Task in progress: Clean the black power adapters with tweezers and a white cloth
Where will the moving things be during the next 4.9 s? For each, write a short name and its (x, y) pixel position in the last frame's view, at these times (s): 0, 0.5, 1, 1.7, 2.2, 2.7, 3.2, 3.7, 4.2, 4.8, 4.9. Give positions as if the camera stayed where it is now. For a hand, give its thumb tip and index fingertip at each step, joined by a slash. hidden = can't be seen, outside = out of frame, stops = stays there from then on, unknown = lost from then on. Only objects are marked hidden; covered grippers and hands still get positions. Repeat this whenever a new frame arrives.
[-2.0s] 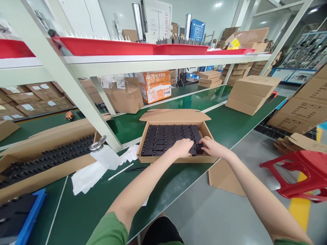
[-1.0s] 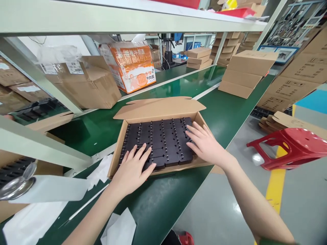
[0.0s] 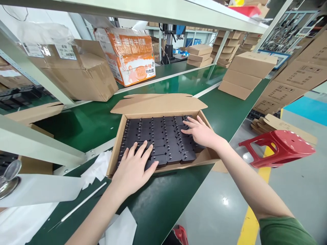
black tweezers: (104, 200) (104, 200) (104, 200) (104, 200) (104, 200) (109, 191) (114, 182) hidden hidden hidden hidden
single black power adapter: hidden (186, 133) (176, 134) hidden hidden hidden hidden hidden hidden hidden hidden
right hand: (196, 132)/(183, 132) (187, 130)/(183, 131) (177, 130)/(174, 122) unknown

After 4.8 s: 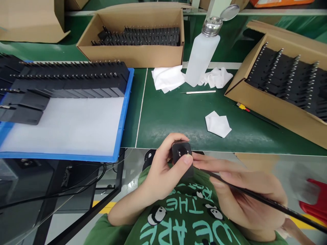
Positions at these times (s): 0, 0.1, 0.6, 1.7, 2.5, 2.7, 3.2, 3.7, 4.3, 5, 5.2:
black tweezers: (258, 197) (257, 196) (251, 193) (242, 197) (236, 194) (235, 194) (234, 192) (234, 192) (189, 116) stops
single black power adapter: (182, 157) (182, 158) (182, 158) (178, 153) (176, 149) (176, 149) (176, 148) (176, 147) (170, 140) (192, 144) (194, 144)
left hand: (190, 154)/(189, 146) (189, 154)/(189, 145) (191, 153)/(188, 147) (185, 148)/(183, 143) (184, 143)/(180, 139) (184, 143)/(181, 138) (185, 144)/(181, 139) (184, 142)/(180, 138) (173, 136)/(175, 130) (195, 140)/(195, 130) (198, 141)/(197, 129)
right hand: (215, 177)/(216, 174) (215, 176)/(216, 174) (211, 175)/(211, 174) (206, 180)/(207, 175) (202, 178)/(199, 172) (201, 177)/(201, 173) (201, 176)/(199, 172) (200, 176)/(200, 173) (191, 154)/(180, 152) (204, 157)/(204, 159) (206, 162)/(210, 168)

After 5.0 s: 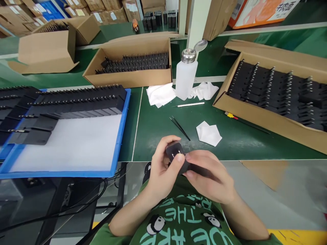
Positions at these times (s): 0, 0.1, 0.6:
right hand: (190, 168)/(187, 170) (191, 173)/(193, 179) (192, 173)/(189, 176)

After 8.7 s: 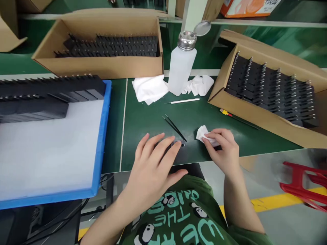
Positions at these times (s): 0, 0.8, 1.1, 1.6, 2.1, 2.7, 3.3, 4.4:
black tweezers: (175, 128) (175, 128) (175, 128) (175, 128) (172, 121) (229, 162) (228, 160) (232, 161)
small folded white cloth: (204, 135) (194, 153) (191, 165) (194, 148) (206, 122) stops
row of four black power adapters: (166, 148) (162, 154) (161, 154) (162, 154) (161, 153) (161, 154) stops
left hand: (181, 165)/(178, 145) (183, 154)/(184, 141) (181, 155)/(183, 142) (182, 155)/(183, 141) (182, 156)/(183, 140) (182, 155)/(183, 141) (182, 156)/(183, 141) (181, 157)/(183, 141)
right hand: (206, 140)/(205, 139) (204, 156)/(196, 151) (188, 160)/(194, 162) (194, 144)/(201, 147) (180, 128)/(170, 119) (209, 161)/(202, 147) (204, 160)/(209, 155) (197, 161)/(199, 159)

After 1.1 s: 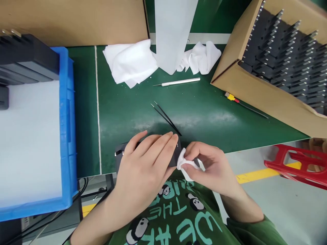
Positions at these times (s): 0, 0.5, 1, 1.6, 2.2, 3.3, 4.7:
black tweezers: (167, 118) (167, 118) (163, 110) (236, 169) (235, 167) (240, 169) (238, 170)
small folded white cloth: (186, 163) (190, 143) (206, 110) stops
right hand: (182, 162)/(190, 165) (191, 143)/(199, 146) (173, 120)/(160, 108) (209, 168)/(202, 155) (203, 165)/(211, 164) (193, 165)/(197, 169) (192, 166)/(197, 170)

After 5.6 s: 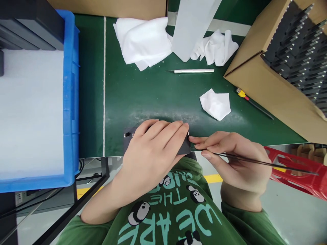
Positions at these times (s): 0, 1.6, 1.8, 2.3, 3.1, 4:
black tweezers: (250, 161) (254, 161) (285, 153) (304, 168) (255, 131) (238, 124)
left hand: (180, 145)/(186, 128) (181, 145)/(186, 128) (182, 146)/(189, 127) (205, 168)/(204, 151) (185, 164)/(194, 154) (180, 158)/(191, 149)
right hand: (200, 154)/(210, 158) (202, 152)/(213, 155) (257, 141)/(272, 144) (270, 153)/(286, 155) (212, 131)/(224, 130) (199, 128)/(208, 125)

